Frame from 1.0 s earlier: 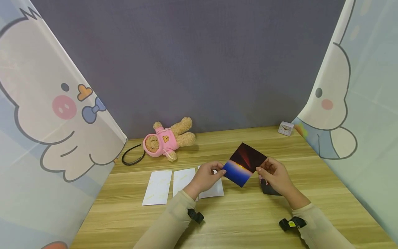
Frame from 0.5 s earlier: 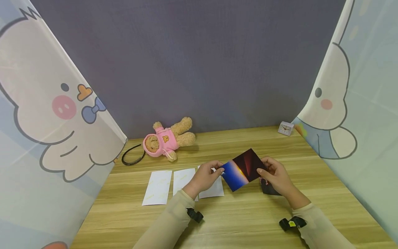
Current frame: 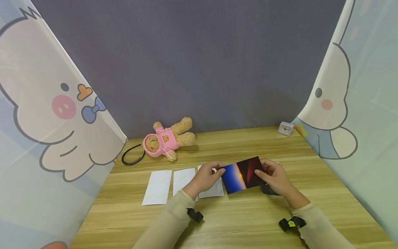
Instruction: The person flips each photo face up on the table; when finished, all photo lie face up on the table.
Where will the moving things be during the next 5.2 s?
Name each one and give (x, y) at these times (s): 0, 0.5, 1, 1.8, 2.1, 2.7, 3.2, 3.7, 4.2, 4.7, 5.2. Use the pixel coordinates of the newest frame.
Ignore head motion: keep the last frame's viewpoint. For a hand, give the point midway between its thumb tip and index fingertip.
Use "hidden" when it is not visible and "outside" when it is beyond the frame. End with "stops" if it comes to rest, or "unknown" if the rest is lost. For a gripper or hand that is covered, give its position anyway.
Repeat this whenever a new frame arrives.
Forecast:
sunset landscape photo: (243, 174) (244, 174) (245, 169) (241, 170) (241, 171) (241, 171) (240, 167) (241, 163) (241, 162) (240, 160) (238, 159)

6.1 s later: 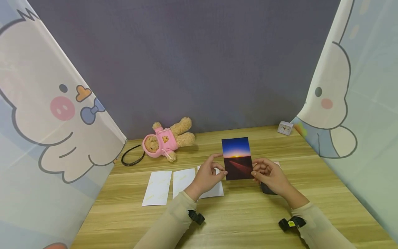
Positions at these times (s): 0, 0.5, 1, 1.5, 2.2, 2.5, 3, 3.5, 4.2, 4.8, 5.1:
sunset landscape photo: (238, 159) (238, 160) (237, 161) (237, 164) (237, 169) (237, 171) (237, 173) stops
left hand: (226, 166) (227, 166) (226, 167) (227, 170) (228, 175) (227, 176) (228, 181) stops
right hand: (255, 171) (254, 168) (253, 169) (252, 171) (250, 175) (249, 176) (250, 179) (250, 181) (251, 183) stops

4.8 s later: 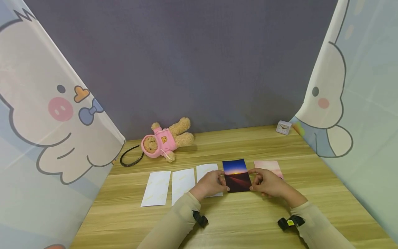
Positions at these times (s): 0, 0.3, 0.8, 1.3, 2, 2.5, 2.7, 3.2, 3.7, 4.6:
left hand: (228, 184) (228, 184) (228, 182) (219, 183) (206, 189) (203, 191) (202, 192) (203, 194) (204, 197) (205, 198)
right hand: (250, 183) (251, 184) (249, 181) (243, 181) (223, 183) (217, 185) (216, 186) (215, 190) (216, 195) (217, 196)

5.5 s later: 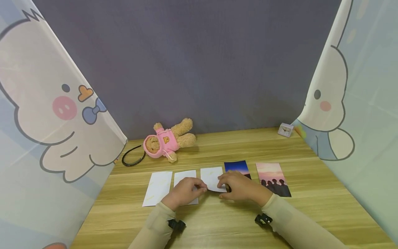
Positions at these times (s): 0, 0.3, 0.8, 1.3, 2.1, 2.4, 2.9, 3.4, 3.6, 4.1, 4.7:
steak dish photo with white back: (213, 180) (213, 178) (213, 178) (214, 177) (215, 175) (218, 174) (218, 173) (218, 172) (218, 172) (217, 172) (217, 178)
left hand: (206, 194) (206, 191) (207, 188) (207, 186) (205, 184) (205, 184) (206, 185) (205, 187) (205, 187) (202, 182) (202, 181)
right hand: (219, 197) (220, 194) (221, 190) (220, 186) (222, 177) (225, 173) (230, 173) (230, 171) stops

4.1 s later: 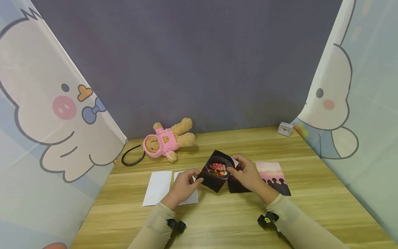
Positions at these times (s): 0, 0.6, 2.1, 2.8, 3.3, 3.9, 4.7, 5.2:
steak dish photo with white back: (217, 171) (217, 177) (217, 179) (213, 168) (213, 166) (213, 160) stops
left hand: (202, 181) (202, 180) (201, 179) (204, 181) (206, 185) (201, 175) (199, 171) (200, 174)
right hand: (228, 167) (230, 169) (233, 174) (231, 176) (227, 181) (227, 179) (226, 178) (227, 174)

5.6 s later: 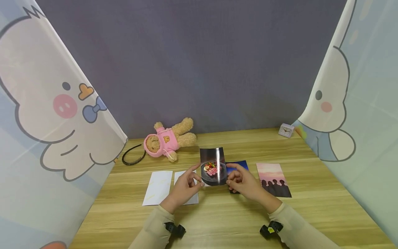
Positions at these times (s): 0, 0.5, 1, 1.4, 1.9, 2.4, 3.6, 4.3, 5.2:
steak dish photo with white back: (213, 167) (213, 171) (214, 175) stops
left hand: (201, 176) (202, 179) (203, 183) (203, 185) (202, 187) (203, 188) (197, 187) (177, 192) (178, 195)
right hand: (226, 176) (226, 179) (225, 183) (225, 185) (225, 186) (225, 189) (226, 188) (203, 190) (190, 194)

